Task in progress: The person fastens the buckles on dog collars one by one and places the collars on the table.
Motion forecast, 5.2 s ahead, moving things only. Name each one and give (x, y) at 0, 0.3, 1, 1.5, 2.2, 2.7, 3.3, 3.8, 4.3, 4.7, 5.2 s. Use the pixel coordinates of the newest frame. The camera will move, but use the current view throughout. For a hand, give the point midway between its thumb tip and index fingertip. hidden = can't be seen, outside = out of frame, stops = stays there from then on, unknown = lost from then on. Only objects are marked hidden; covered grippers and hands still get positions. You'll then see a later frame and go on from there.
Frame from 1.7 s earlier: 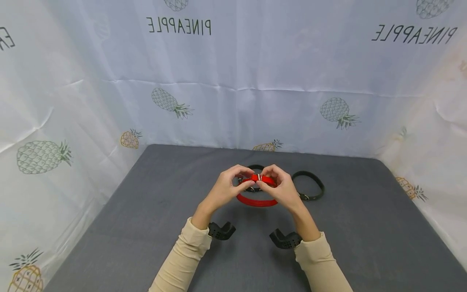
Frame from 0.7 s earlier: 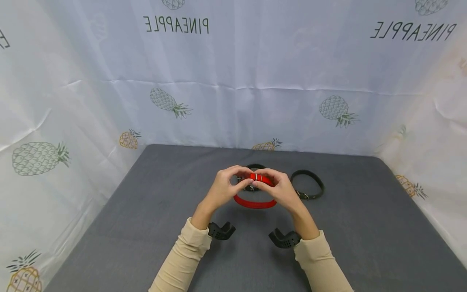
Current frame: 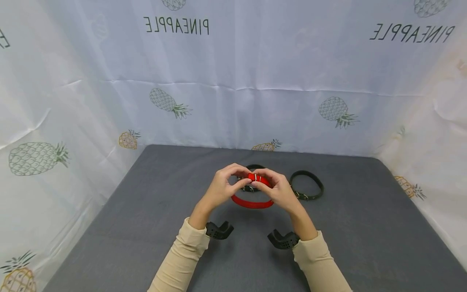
left hand: (251, 180) (250, 180) (247, 177) (246, 175) (242, 173) (239, 170) (250, 177) (255, 181) stops
right hand: (252, 181) (252, 181) (255, 180) (257, 180) (258, 181) (261, 180) (261, 178) (258, 179) stops

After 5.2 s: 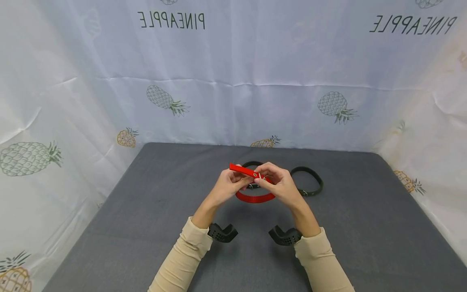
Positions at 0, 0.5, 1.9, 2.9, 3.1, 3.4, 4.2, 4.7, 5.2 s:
right hand: (254, 178) (258, 174) (263, 170) (264, 172) (265, 172) (264, 172) (262, 176) stops

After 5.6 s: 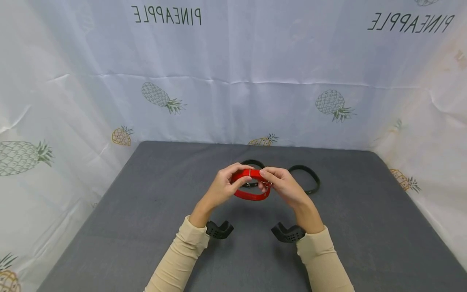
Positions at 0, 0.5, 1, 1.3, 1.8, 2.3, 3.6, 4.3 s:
red dog collar: (251, 185) (253, 186) (248, 179) (245, 178) (245, 173) (234, 167) (210, 166) (210, 171)
left hand: (253, 177) (254, 180) (245, 169) (242, 167) (228, 161) (209, 152) (200, 152) (200, 151)
right hand: (259, 179) (258, 181) (261, 173) (261, 176) (258, 170) (242, 167) (207, 173) (202, 181)

